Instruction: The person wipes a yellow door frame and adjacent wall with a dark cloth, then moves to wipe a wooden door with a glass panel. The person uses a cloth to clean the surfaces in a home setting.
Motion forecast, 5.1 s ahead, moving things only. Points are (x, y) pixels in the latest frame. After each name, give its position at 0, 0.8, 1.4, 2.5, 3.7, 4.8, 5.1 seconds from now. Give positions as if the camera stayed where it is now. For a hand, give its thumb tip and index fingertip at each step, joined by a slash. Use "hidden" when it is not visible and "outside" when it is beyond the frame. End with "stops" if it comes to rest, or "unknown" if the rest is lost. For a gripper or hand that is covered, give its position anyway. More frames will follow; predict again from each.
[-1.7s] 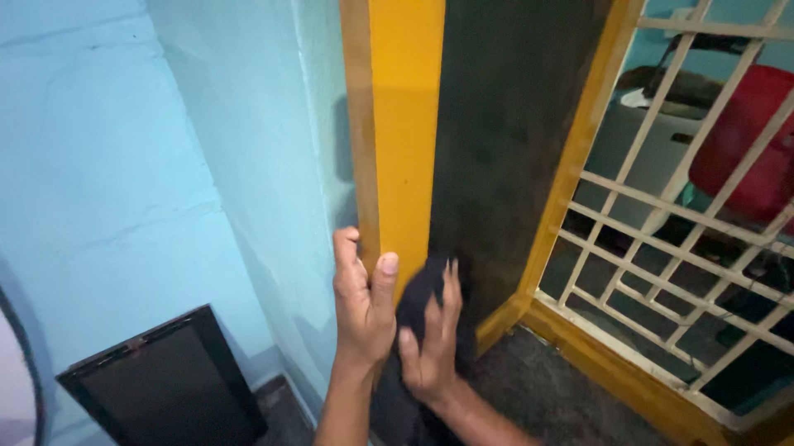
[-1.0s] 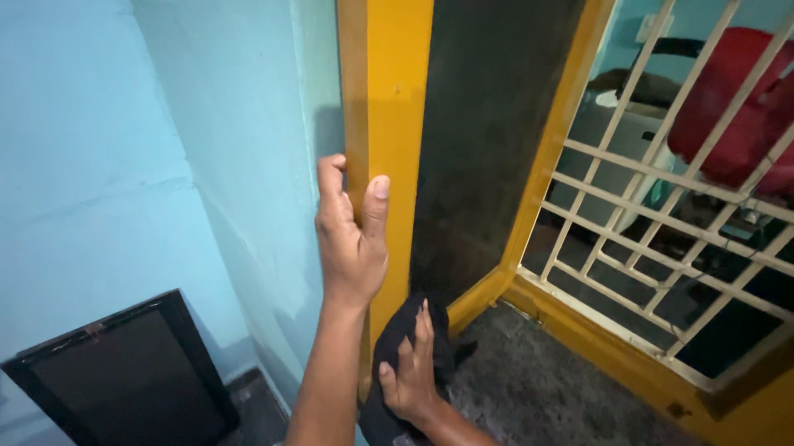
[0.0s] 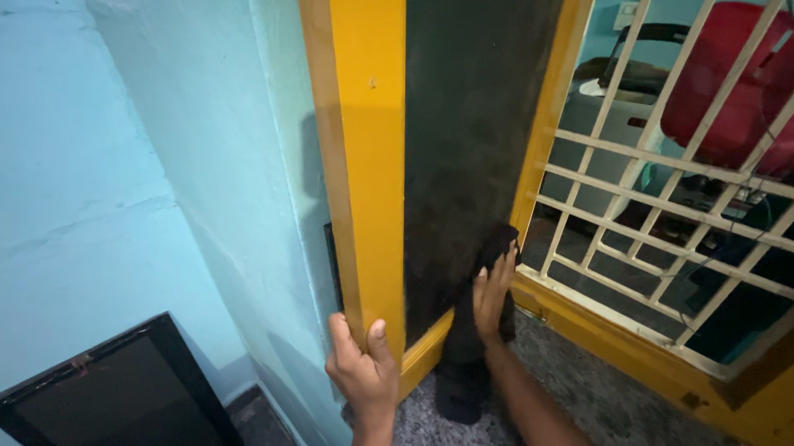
dark cloth: (471, 322) (461, 354) (502, 277) (481, 349) (464, 373) (437, 361) (428, 306)
yellow-framed shutter with dark glass: (434, 173) (448, 179) (454, 159) (502, 190) (504, 197) (496, 153) (511, 128)
left hand: (379, 317)/(351, 312) (386, 311)/(364, 307) (392, 307)/(371, 306) (417, 307)/(395, 306) (405, 316)/(378, 288) (376, 311)/(376, 280) (370, 317)/(377, 278)
right hand: (483, 270)/(502, 250) (464, 307)/(491, 280) (524, 222)/(548, 206) (489, 303)/(511, 286) (416, 367)/(436, 333) (394, 357)/(410, 330) (396, 295)/(411, 260)

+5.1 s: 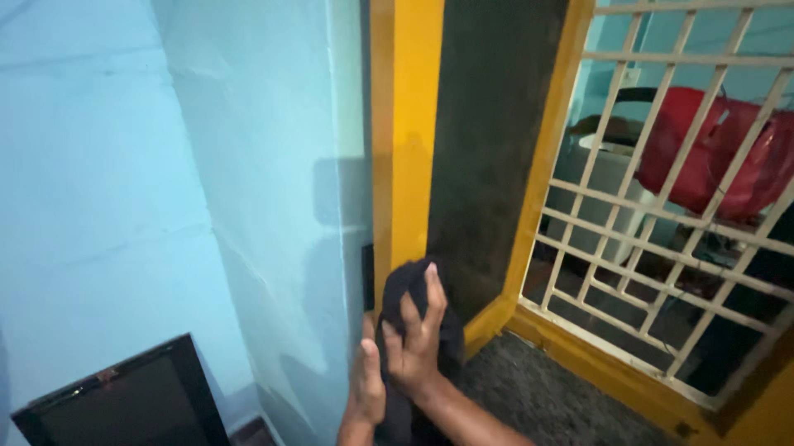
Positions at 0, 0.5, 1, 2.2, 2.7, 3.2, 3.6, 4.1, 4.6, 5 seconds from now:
dark cloth: (416, 328) (448, 228) (530, 78) outside outside outside outside outside outside outside
yellow-framed shutter with dark glass: (471, 180) (545, 105) (545, 105) outside outside (534, 56) outside outside outside outside
left hand: (364, 344)/(370, 311) (407, 289)/(411, 274) (488, 96)/(469, 72) outside outside outside outside outside outside outside
right hand: (387, 321)/(401, 288) (427, 186)/(457, 127) (483, 48)/outside outside outside outside outside outside outside outside

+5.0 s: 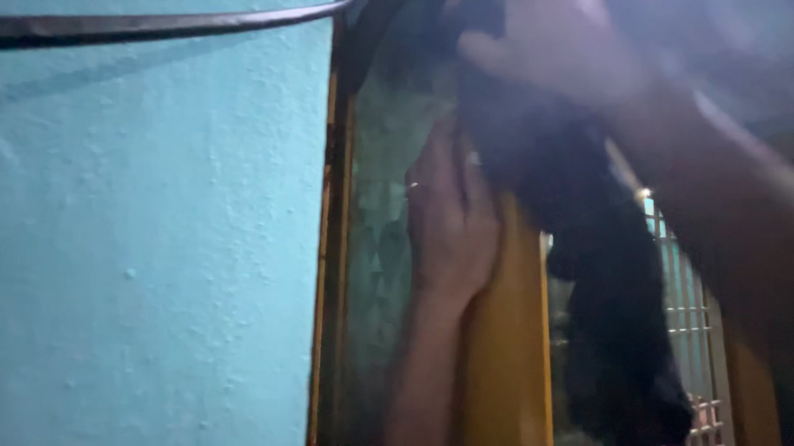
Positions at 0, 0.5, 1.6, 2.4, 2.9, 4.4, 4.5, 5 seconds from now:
dark cloth: (577, 198) (529, 260) outside outside outside hidden hidden hidden
yellow-framed shutter with dark glass: (478, 310) outside (523, 399) outside outside hidden hidden hidden
left hand: (471, 155)/(447, 109) (464, 126)/(419, 59) (421, 265)/(466, 175) outside/(664, 441) outside unknown
right hand: (478, 56)/(484, 43) (501, 121)/(490, 38) (440, 374)/(451, 317) outside outside unknown

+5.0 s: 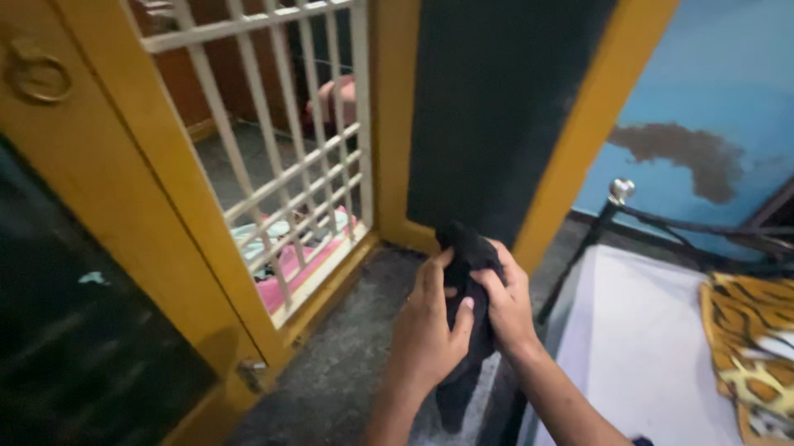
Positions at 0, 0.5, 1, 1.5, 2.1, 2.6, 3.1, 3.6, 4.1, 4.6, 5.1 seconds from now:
dark cloth: (468, 310) (483, 274) (535, 215) (600, 196) (650, 153) (650, 109) (669, 103) (660, 129) (635, 109) (598, 118) (583, 111)
left hand: (472, 302)/(450, 250) (503, 322)/(452, 234) (528, 237)/(508, 185) (611, 209)/(601, 158) (635, 131)/(644, 106) (634, 89)/(641, 70) (652, 92)/(665, 75) (650, 111)/(665, 94) (627, 95)/(638, 83) (587, 108)/(594, 96) (570, 104)/(575, 94)
right hand: (476, 273)/(469, 247) (493, 248)/(487, 222) (548, 210)/(541, 186) (611, 207)/(607, 176) (663, 179)/(650, 161) (629, 190)/(582, 181) (608, 203)/(550, 197) (589, 221)/(547, 206) (575, 183)/(536, 173) (567, 159)/(527, 161) (565, 156)/(524, 166)

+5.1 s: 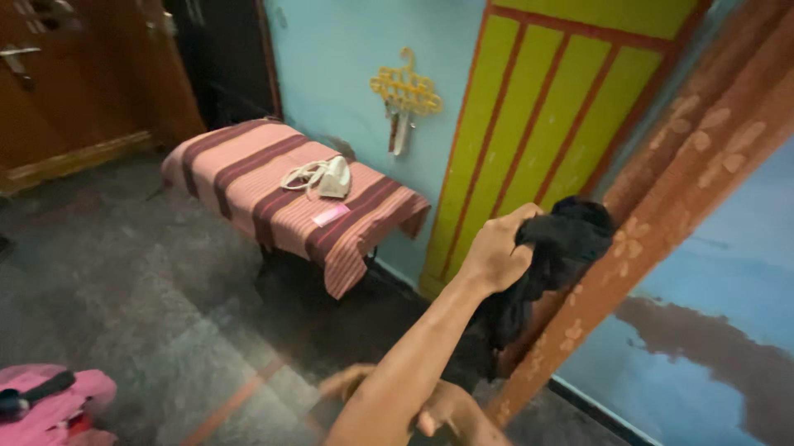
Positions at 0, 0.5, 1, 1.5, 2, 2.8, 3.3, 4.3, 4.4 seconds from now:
dark cloth: (552, 260) (483, 223) (380, 167) (311, 189) (197, 176) (101, 154) (56, 139) (7, 89) (3, 87)
left hand: (526, 240)/(543, 218) (458, 215)/(473, 191) (357, 166)/(362, 141) (278, 187)/(276, 169) (182, 183)/(149, 157) (85, 149)/(69, 142) (39, 130)/(27, 124) (12, 89)/outside (4, 85)/outside
right hand: (452, 407)/(370, 390) (441, 304)/(356, 284) (401, 202)/(356, 208) (327, 180)/(309, 180) (198, 176)/(197, 175) (150, 138)/(149, 138) (57, 132)/(54, 120) (17, 89)/(16, 83) (12, 84)/(13, 77)

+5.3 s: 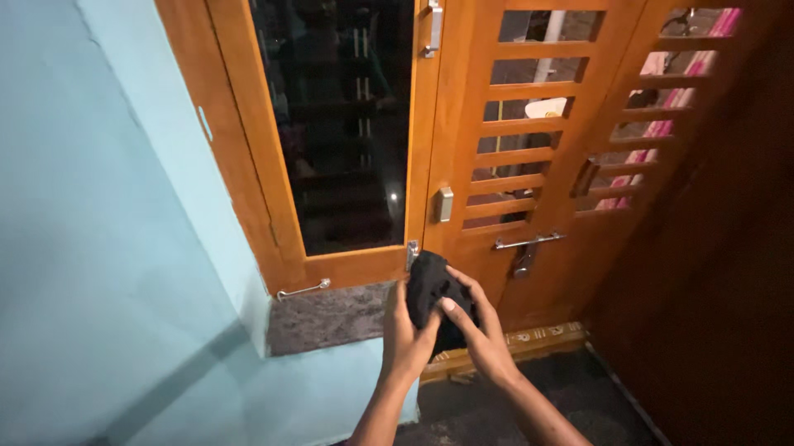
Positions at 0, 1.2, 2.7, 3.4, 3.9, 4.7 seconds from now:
dark cloth: (435, 297) (418, 134) (409, 285) (387, 279) (379, 194) (406, 330)
left hand: (442, 302)/(422, 278) (410, 253)/(374, 213) (362, 296)/(327, 253) (355, 300)/(334, 254) (324, 344)/(314, 319) (327, 362)/(316, 337)
right hand: (447, 303)/(448, 273) (421, 175)/(405, 142) (418, 297)/(386, 288) (399, 295)/(371, 281) (396, 224)/(361, 210) (420, 350)/(391, 343)

